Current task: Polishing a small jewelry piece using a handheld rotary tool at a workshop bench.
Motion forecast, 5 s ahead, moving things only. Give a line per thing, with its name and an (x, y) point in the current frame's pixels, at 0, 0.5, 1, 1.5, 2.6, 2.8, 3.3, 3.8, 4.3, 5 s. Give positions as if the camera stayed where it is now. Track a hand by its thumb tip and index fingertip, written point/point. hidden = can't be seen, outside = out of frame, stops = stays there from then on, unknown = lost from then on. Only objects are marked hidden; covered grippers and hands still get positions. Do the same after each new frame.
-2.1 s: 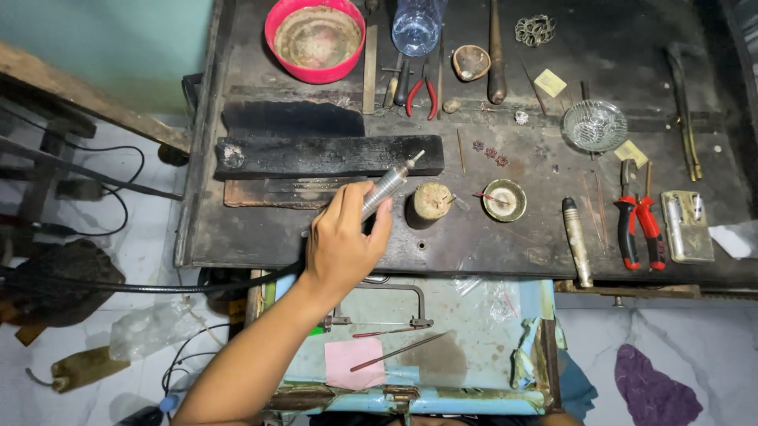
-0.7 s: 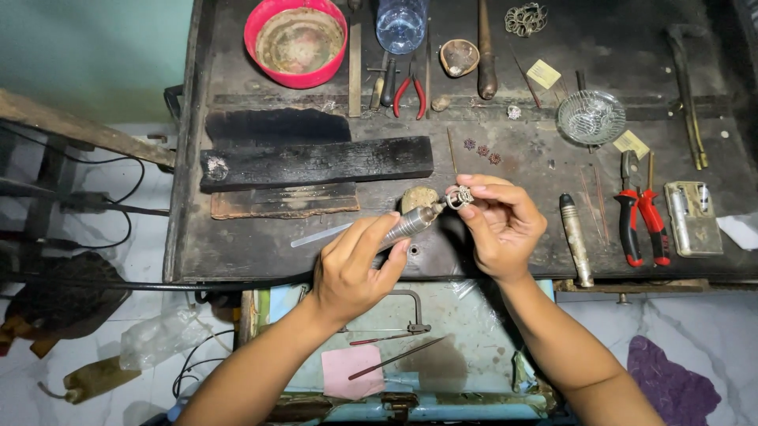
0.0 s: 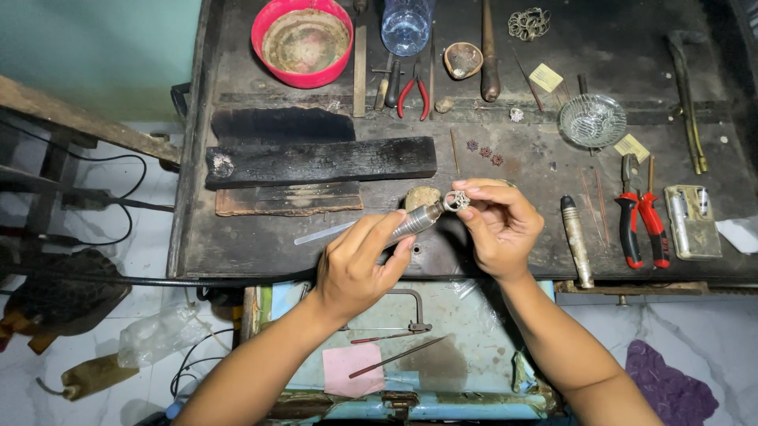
silver rotary tool handpiece: (415, 221) (350, 237) (154, 381) hidden hidden hidden hidden hidden hidden hidden
ornate silver ring: (456, 201) (474, 193) (479, 206) (476, 215) (430, 247) (428, 245) (428, 245) (429, 239) (421, 238) (402, 266)
left hand: (409, 234)/(406, 213) (356, 251)/(356, 228) (152, 397)/(149, 393) (174, 340)/(169, 342) (418, 260)/(390, 270) (415, 251)/(368, 257) (409, 254)/(357, 258) (412, 250)/(368, 264) (423, 290)/(389, 282) (428, 337)/(481, 333)
right hand: (462, 206)/(473, 195) (476, 199)/(485, 188) (474, 219)/(483, 207) (472, 228)/(498, 223) (430, 260)/(451, 220) (430, 258)/(443, 234) (426, 260)/(447, 230) (423, 252)/(444, 228) (430, 238)/(430, 223) (411, 262)/(407, 254)

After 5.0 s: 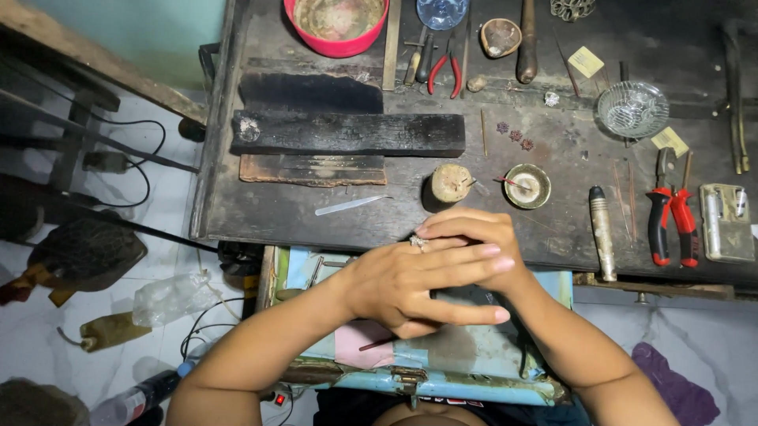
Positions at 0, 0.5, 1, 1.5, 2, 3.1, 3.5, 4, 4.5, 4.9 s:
ornate silver ring: (419, 243) (419, 244) (436, 233) (421, 251) (465, 221) (505, 187) (512, 187) (482, 180) (470, 183) (466, 181)
left hand: (443, 316)/(499, 317) (434, 323)/(491, 323) (429, 328)/(472, 309) (439, 336)/(486, 329) (427, 324)/(447, 317) (400, 339)/(402, 334) (429, 349)/(435, 347) (462, 187)/(482, 178) (450, 177)/(458, 174) (442, 173)/(454, 171)
right hand: (428, 240)/(425, 232) (459, 257)/(424, 234) (444, 251)/(443, 223) (443, 272)/(431, 246) (463, 238)/(475, 207) (506, 191)/(524, 181) (514, 190)/(516, 177) (487, 186)/(498, 171) (476, 188)/(486, 173) (468, 186)/(480, 174)

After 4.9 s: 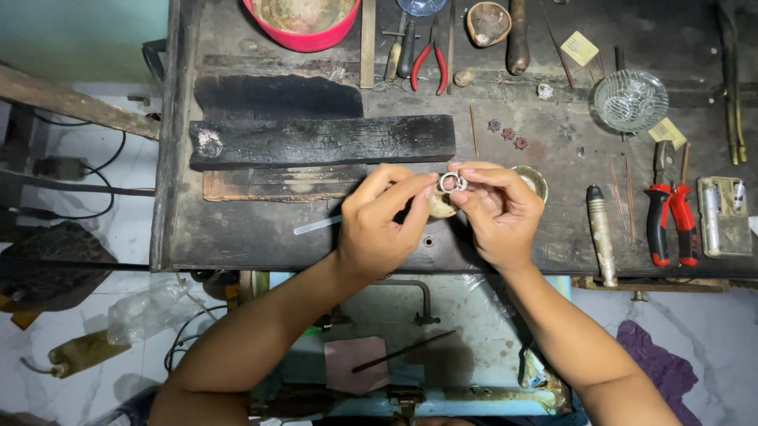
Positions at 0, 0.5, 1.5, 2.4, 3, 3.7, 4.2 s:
left hand: (425, 182)/(438, 179) (421, 184)/(439, 191) (421, 190)/(439, 193) (411, 188)/(439, 183) (406, 185)/(435, 186) (426, 185)/(433, 188) (427, 187)/(429, 195)
right hand: (454, 188)/(467, 174) (443, 196)/(454, 184) stops

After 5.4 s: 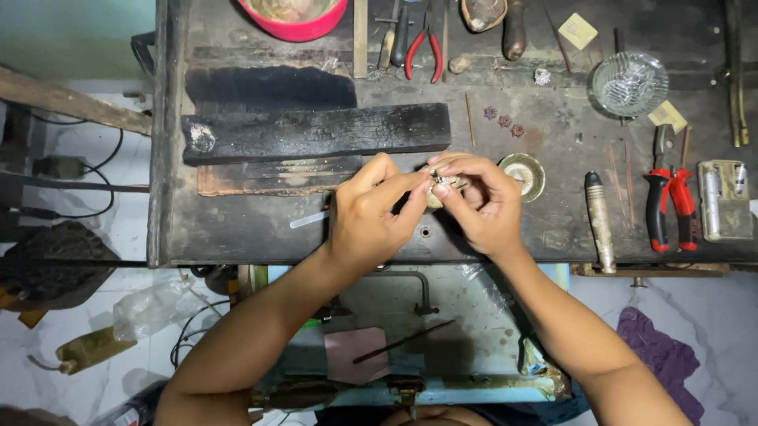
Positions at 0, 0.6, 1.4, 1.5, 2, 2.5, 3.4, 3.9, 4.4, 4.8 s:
slim gray metal file: (447, 33) (447, 33) hidden hidden hidden outside (366, 125) (307, 228) (304, 227) (303, 223)
left hand: (422, 178)/(429, 178) (465, 107)/(485, 101) (448, 3)/outside (442, 3)/outside (448, 26)/(447, 8) outside (388, 186)/(425, 146) (415, 176)/(429, 169) (415, 179)/(427, 175) (413, 180)/(425, 177)

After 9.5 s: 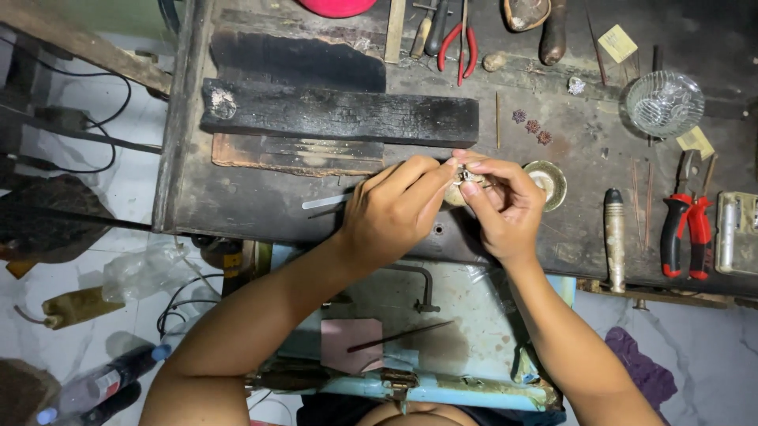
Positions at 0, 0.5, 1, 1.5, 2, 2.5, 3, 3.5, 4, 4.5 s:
slim gray metal file: (326, 212) (325, 213) (325, 205) (321, 207) hidden hidden hidden hidden (311, 213) (315, 218)
left hand: (440, 170)/(458, 167) (442, 172)/(457, 167) (443, 172)/(456, 170) (437, 173)/(454, 167) (439, 175)/(452, 165) (437, 176)/(450, 167) (429, 173)/(446, 164) (438, 169)/(444, 177) (443, 169)/(440, 183) (444, 170)/(447, 180)
right hand: (461, 184)/(469, 172) (462, 184)/(470, 172) (461, 183)/(469, 171) (460, 183)/(470, 167) (468, 187)/(482, 179) (466, 190)/(482, 182) (461, 191)/(476, 181) stops

